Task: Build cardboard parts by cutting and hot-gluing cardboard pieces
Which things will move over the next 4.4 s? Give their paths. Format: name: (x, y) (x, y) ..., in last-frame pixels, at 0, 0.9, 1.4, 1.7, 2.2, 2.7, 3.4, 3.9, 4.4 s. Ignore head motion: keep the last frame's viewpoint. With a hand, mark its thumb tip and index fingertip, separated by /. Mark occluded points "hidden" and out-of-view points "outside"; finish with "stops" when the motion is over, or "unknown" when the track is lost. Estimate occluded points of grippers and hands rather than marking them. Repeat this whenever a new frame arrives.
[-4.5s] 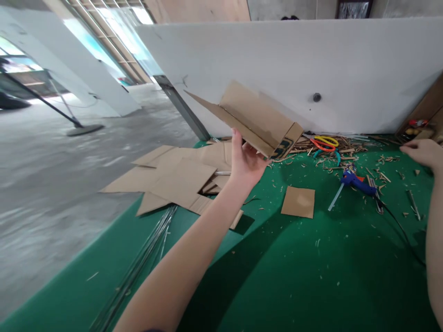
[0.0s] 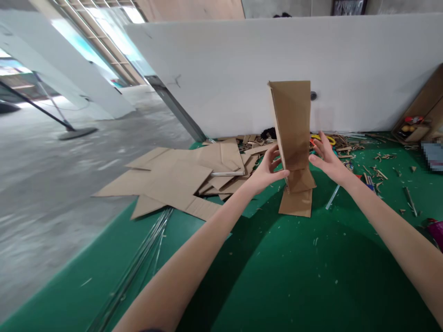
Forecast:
folded cardboard box section: (293, 132) (309, 131) (290, 138) (305, 138) (311, 135) (293, 138) (308, 137) (294, 143) (300, 141)
left hand: (289, 172)/(285, 146) (313, 182)/(322, 174) (336, 209)/(339, 210) outside (295, 167)/(290, 174) (348, 202)/(353, 198) (354, 229)/(358, 233) (376, 208)/(371, 208) (367, 206)/(368, 206)
right hand: (309, 157)/(317, 128) (318, 145)/(321, 146) (311, 150)/(311, 150) (322, 145)/(322, 145) (326, 141)/(329, 142) (315, 145)/(317, 146) (325, 144)/(326, 144) (320, 147)/(319, 147) (323, 146)/(323, 147)

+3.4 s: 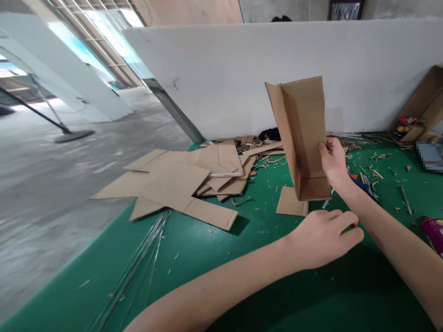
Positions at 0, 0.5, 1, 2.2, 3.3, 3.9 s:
folded cardboard box section: (303, 138) (290, 144) (295, 141) (319, 130) (286, 128) (285, 133)
left hand: (348, 227)/(352, 230) (369, 206)/(365, 206) (361, 204)/(362, 204) outside (289, 156)/(270, 122) (288, 163)/(272, 128)
right hand: (320, 144)/(321, 145) (315, 148)/(315, 147) (318, 147)/(319, 147) (331, 137)/(333, 138) (318, 150)/(319, 146) (286, 237)/(286, 219)

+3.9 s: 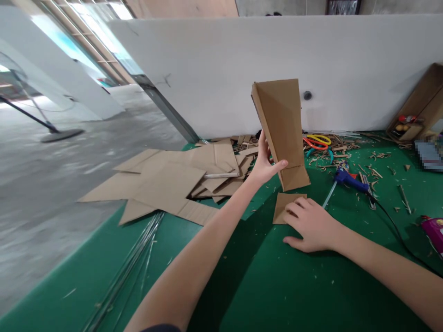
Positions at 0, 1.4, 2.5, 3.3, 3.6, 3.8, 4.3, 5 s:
small cardboard square: (288, 207) (282, 237) (292, 216) (308, 217) (308, 217) (306, 216) (306, 217) (303, 221)
left hand: (286, 163)/(269, 127) (269, 152)/(253, 116) (289, 210)/(287, 201) (307, 217)/(305, 205) (306, 218)/(305, 206) (305, 217)/(304, 205) (304, 217)/(303, 206) (301, 219)/(302, 208)
right hand: (284, 240)/(284, 221) (290, 234)/(286, 221) (398, 186)/(395, 184) (323, 179)/(330, 206) (316, 185)/(327, 210) (315, 188)/(326, 212) (314, 182)/(321, 212) (307, 186)/(316, 214)

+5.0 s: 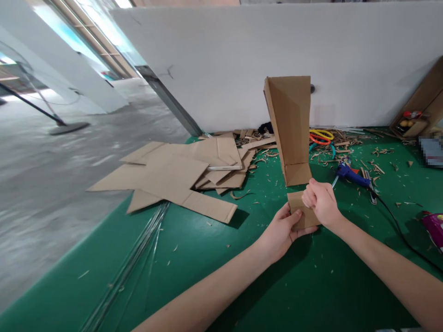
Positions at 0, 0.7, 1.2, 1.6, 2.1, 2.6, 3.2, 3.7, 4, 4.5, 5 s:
small cardboard square: (304, 210) (304, 210) (301, 209) (308, 215) (302, 211) (311, 220) (309, 219) (306, 216) (309, 210) (317, 210) (311, 209)
left hand: (302, 210)/(304, 200) (304, 211)/(305, 200) (305, 205)/(304, 205) (309, 208)/(306, 210) (309, 207)/(307, 208) (311, 209)/(309, 213) (305, 206)/(306, 214) (306, 209)/(305, 203) (308, 212)/(303, 217) (306, 215)/(305, 215) unknown
right hand: (309, 177)/(317, 205) (308, 181)/(317, 205) (306, 187)/(317, 212) (302, 193)/(320, 213) (308, 193)/(315, 216) (302, 199)/(318, 217) (300, 201)/(318, 220) (297, 197)/(310, 220) (294, 205)/(306, 231) (284, 226)/(303, 247) (272, 232)/(285, 246)

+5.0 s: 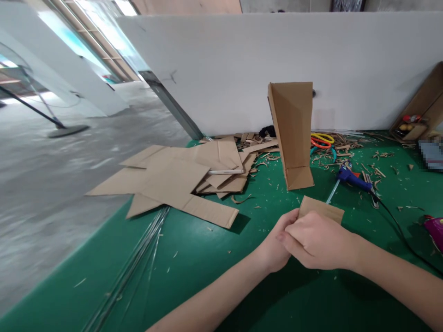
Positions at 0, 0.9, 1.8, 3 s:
small cardboard square: (314, 214) (304, 212) (288, 194) (332, 169)
right hand: (277, 238)/(290, 252) (309, 183)/(330, 215) (308, 206)/(312, 184) (348, 175)/(348, 174)

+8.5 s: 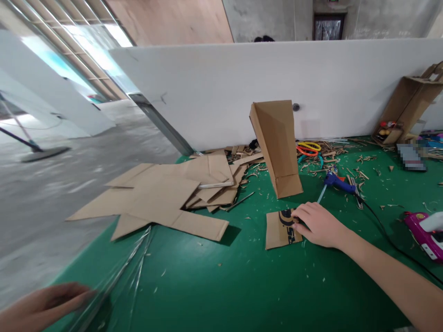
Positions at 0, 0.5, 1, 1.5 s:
right hand: (294, 226)/(293, 222) (294, 226)/(293, 222) (276, 211)/(269, 195) (290, 180)/(290, 181)

